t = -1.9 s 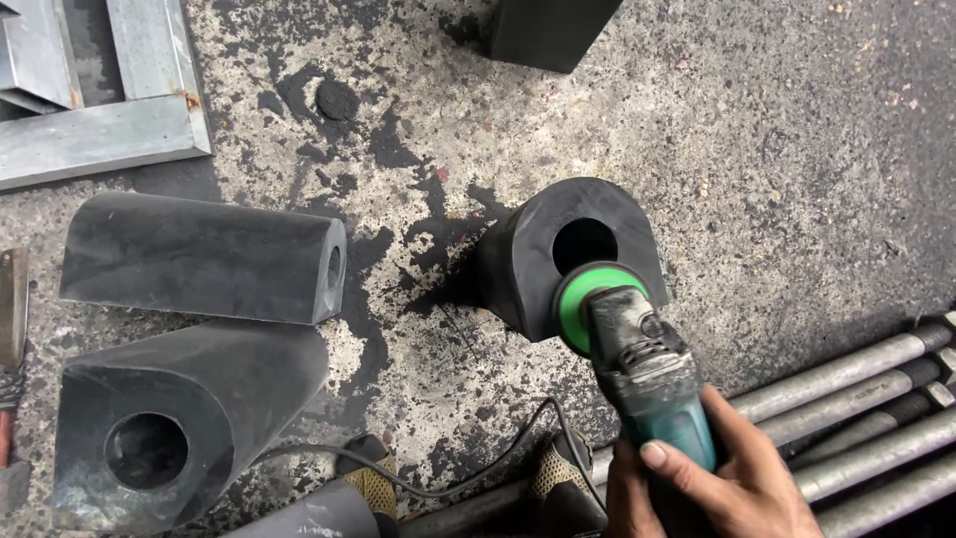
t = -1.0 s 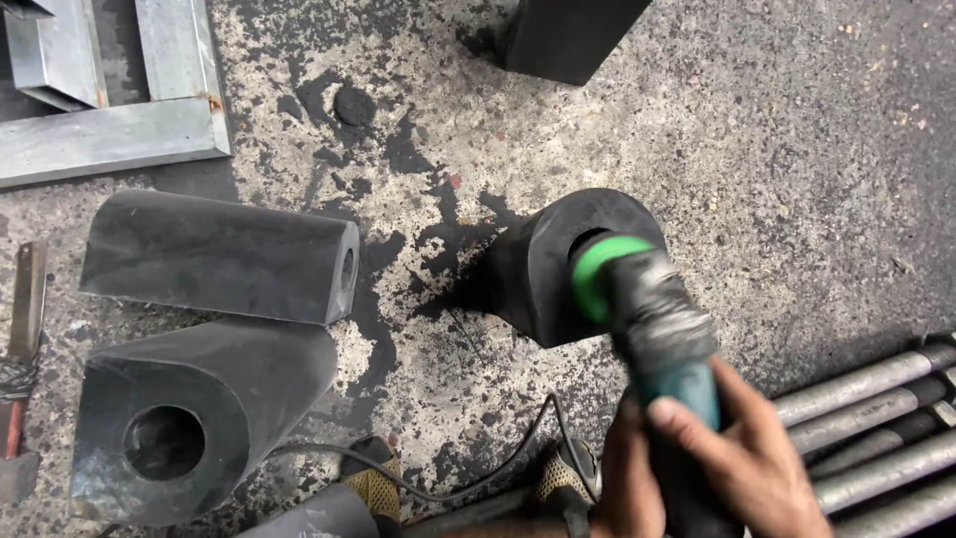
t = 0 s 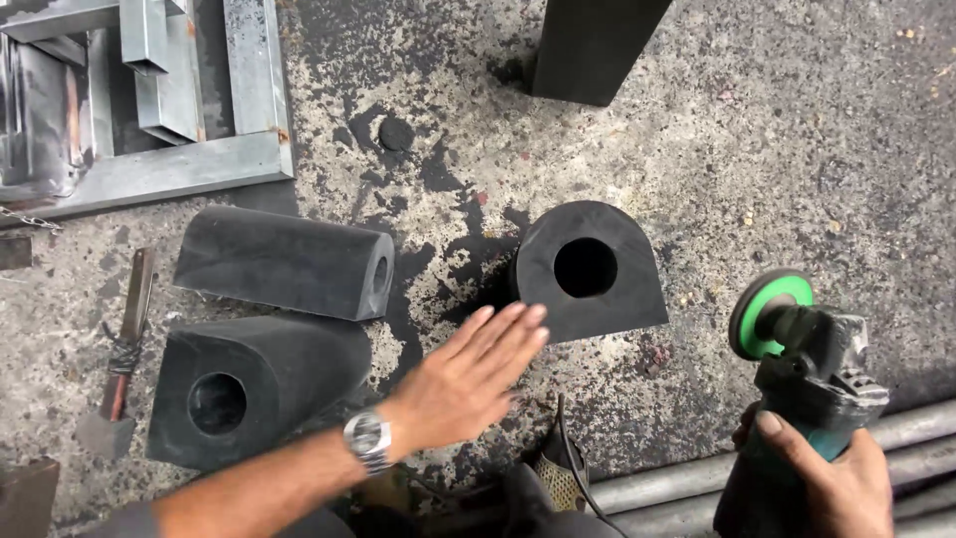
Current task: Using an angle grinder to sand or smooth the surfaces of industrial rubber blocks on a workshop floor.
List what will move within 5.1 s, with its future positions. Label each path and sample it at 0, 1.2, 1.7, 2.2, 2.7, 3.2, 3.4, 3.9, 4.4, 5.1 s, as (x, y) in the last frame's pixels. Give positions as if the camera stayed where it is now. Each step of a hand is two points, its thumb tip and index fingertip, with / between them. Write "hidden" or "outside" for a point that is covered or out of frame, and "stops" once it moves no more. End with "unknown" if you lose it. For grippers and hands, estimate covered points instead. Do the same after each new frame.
teal angle grinder with green disc: (814, 407) (681, 411) (682, 403) (698, 377) (679, 373) (641, 395) (688, 324) (660, 352) (684, 379) (695, 376)
black D-shaped rubber block with hole: (583, 273) (560, 266) (558, 275) (555, 280) (543, 274) (543, 279) (542, 277) (543, 275) (539, 283) (540, 286)
left hand: (515, 394)/(531, 332) (559, 243)/(567, 194) (535, 247)/(525, 194) (531, 249)/(535, 192) (529, 244)/(545, 191) (531, 249)/(550, 199) (532, 245)/(550, 200) (527, 208)/(527, 193) (519, 275)/(451, 235) (520, 285)/(453, 239)
right hand: (770, 430)/(770, 408) (682, 469)/(723, 379) (699, 453)/(713, 380) (695, 433)/(726, 357) (680, 422)/(705, 359) (656, 432)/(666, 363) (677, 379)/(717, 317) (667, 397)/(687, 333) (696, 432)/(714, 355) (700, 434)/(722, 351)

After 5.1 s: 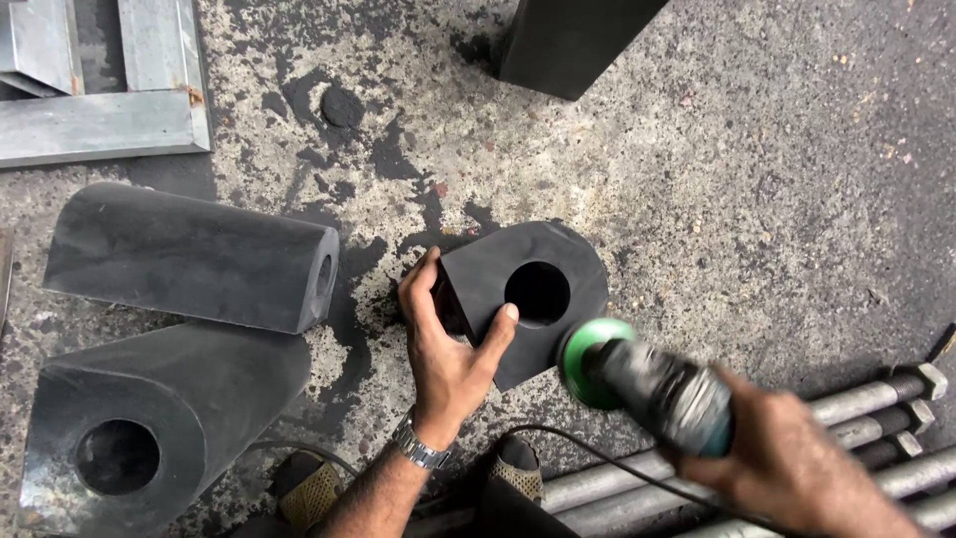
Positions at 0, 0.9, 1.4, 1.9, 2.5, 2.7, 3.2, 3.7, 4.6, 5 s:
teal angle grinder with green disc: (683, 402) (688, 405) (687, 363) (640, 385) (695, 340) (663, 401) (676, 332) (667, 348) (661, 416) (667, 416)
black D-shaped rubber block with hole: (524, 300) (519, 270) (518, 271) (517, 267) (515, 268) (514, 269) (514, 273) (511, 282) stops
left hand: (511, 309)/(432, 252) (499, 273)/(471, 168) (502, 267)/(502, 178) (504, 263)/(498, 186) (501, 260)/(496, 188) (498, 262)/(494, 189) (501, 270)/(504, 195) (507, 276)/(536, 203) (514, 267)/(536, 206) (513, 266)/(534, 206)
right hand: (691, 467)/(707, 374) (682, 470)/(696, 394) (673, 430)/(712, 364) (660, 440)/(680, 348) (683, 401)/(715, 334) (684, 452)/(695, 365) (672, 388)/(698, 331) (677, 403)/(691, 334) (688, 464)/(675, 375) (687, 467)/(688, 374)

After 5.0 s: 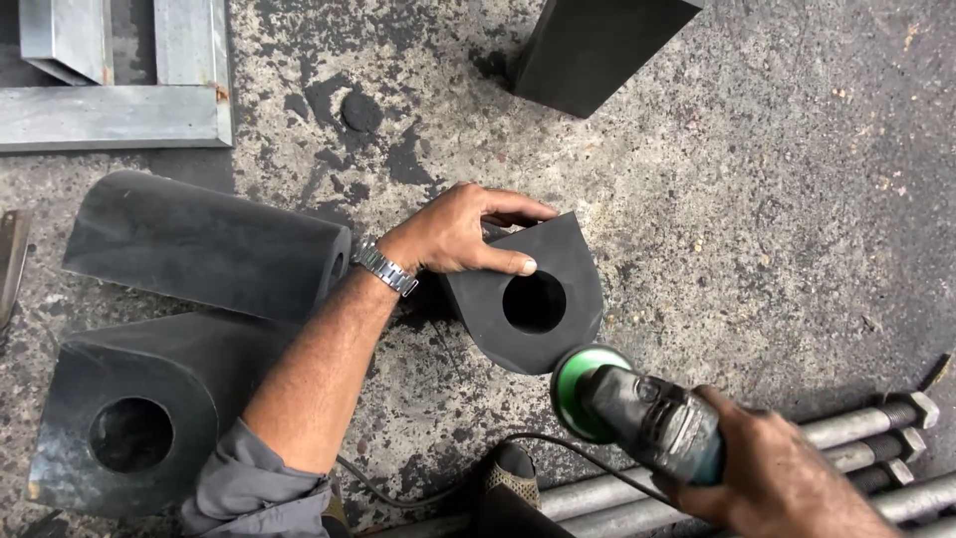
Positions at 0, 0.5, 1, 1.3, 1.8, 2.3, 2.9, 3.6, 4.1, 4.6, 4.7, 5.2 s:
teal angle grinder with green disc: (672, 430) (701, 371) (731, 392) (693, 408) (644, 394) (655, 396) (665, 396) (656, 442) (724, 430) (694, 415) (679, 436) (693, 416)
left hand: (528, 275)/(550, 218) (530, 274)/(551, 216) (675, 486)/(656, 478) (708, 522)/(706, 516) (691, 511)/(691, 495) (687, 510)/(687, 501) (688, 508)/(680, 495) (671, 523)/(684, 499) (717, 532)/(724, 515) (720, 531)/(716, 511) outside/(727, 511) (730, 534)/(728, 520)
right hand: (692, 481)/(692, 389) (701, 433)/(718, 367) (711, 445)/(745, 418) (676, 472)/(705, 401) (635, 462)/(672, 404) (644, 462)/(677, 397) (648, 460)/(682, 394) (654, 498)/(679, 416) (711, 488)/(731, 430) (688, 484)/(698, 417) (680, 506)/(693, 427) (693, 488)/(709, 423)

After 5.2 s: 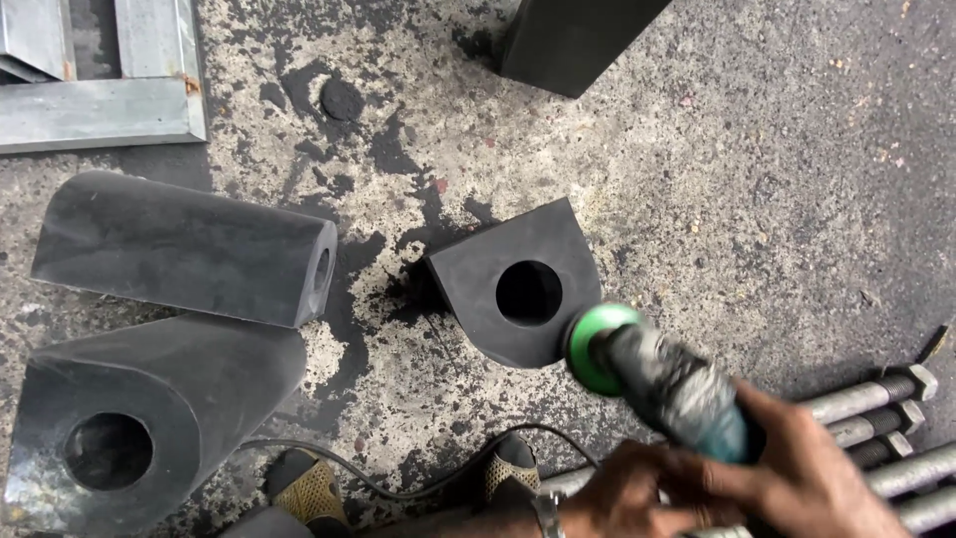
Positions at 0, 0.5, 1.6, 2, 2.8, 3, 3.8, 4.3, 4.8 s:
teal angle grinder with green disc: (684, 398) (711, 368) (641, 419) (622, 419) (647, 406) (671, 382) (663, 379) (666, 375) (637, 366)
black D-shaped rubber block with hole: (515, 284) (515, 284) (514, 251) (519, 254) (521, 258) (522, 260) (521, 264) stops
left hand: (723, 515)/(720, 501) (753, 537)/(741, 474) (492, 237)/(457, 143) (498, 245)/(461, 146) (500, 251)/(469, 149) (501, 252)/(469, 151) (470, 206)/(490, 173) (467, 211)/(497, 191) (462, 205)/(494, 193)
right hand: (684, 470)/(701, 404) (691, 428)/(718, 390) (635, 473)/(664, 368) (619, 468)/(648, 368) (644, 455)/(669, 367) (662, 437)/(692, 350) (649, 436)/(687, 336) (650, 428)/(688, 333) (626, 414)/(659, 319)

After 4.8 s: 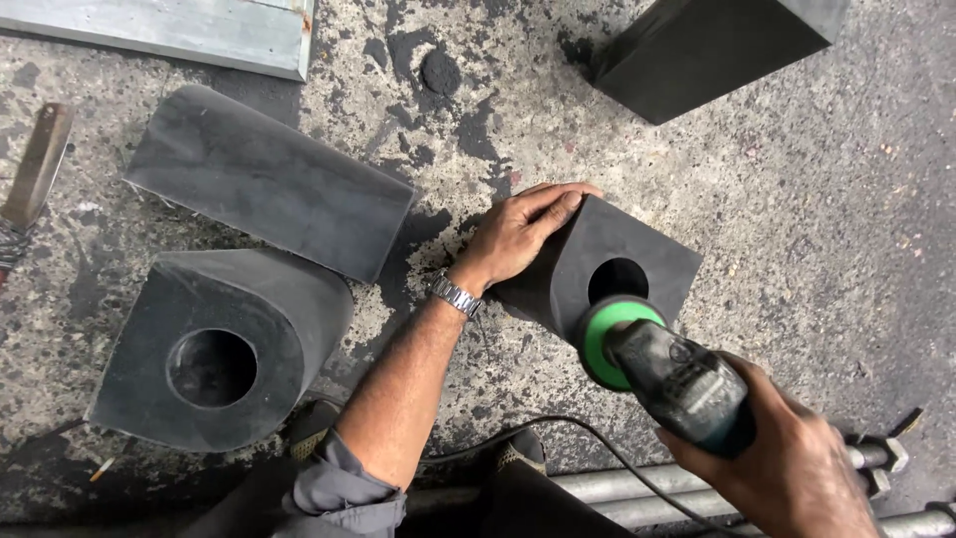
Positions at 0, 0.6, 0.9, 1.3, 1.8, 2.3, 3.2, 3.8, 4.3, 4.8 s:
teal angle grinder with green disc: (696, 393) (670, 343) (670, 367) (727, 439) (776, 434) (740, 390) (712, 353) (702, 370) (735, 370) (731, 377)
black D-shaped rubber block with hole: (603, 276) (604, 278) (602, 276) (612, 282) (616, 307) stops
left hand: (573, 201)/(596, 197) (571, 204)/(594, 197) (571, 205)/(594, 199) (577, 223)/(587, 190) (637, 298)/(678, 231) (716, 536)/(699, 529) (740, 502)/(735, 450) (750, 495)/(744, 469) (753, 505)/(750, 458) (749, 507)/(760, 463)
right hand: (679, 436)/(725, 354) (665, 395)/(707, 317) (660, 417)/(701, 336) (711, 480)/(756, 396) (740, 475)/(801, 417) (715, 435)/(779, 366) (692, 409)/(754, 337) (686, 418)/(741, 346) (706, 413)/(781, 351) (702, 421)/(760, 359)

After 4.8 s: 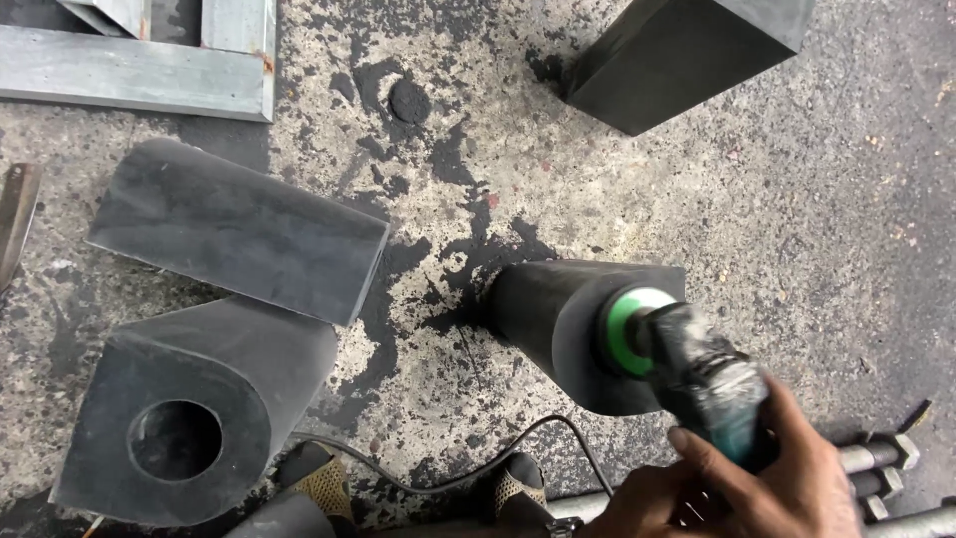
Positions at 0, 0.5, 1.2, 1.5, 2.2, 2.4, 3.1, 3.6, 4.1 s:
teal angle grinder with green disc: (711, 389) (692, 369) (710, 393) (694, 380) (691, 358) (666, 410) (672, 393) (710, 371) (671, 362)
left hand: (737, 524)/(747, 474) (733, 522)/(743, 479) (737, 534)/(735, 490) (716, 531)/(720, 483) (713, 515)/(717, 458) (723, 508)/(724, 437) (717, 508)/(718, 466) (742, 505)/(730, 454) (715, 505)/(717, 464)
right hand: (684, 437)/(738, 369) (676, 420)/(741, 348) (684, 442)/(751, 370) (675, 435)/(737, 359) (670, 426)/(729, 342) (665, 465)/(693, 370) (668, 450)/(711, 361) (689, 425)/(749, 352) (663, 425)/(713, 333)

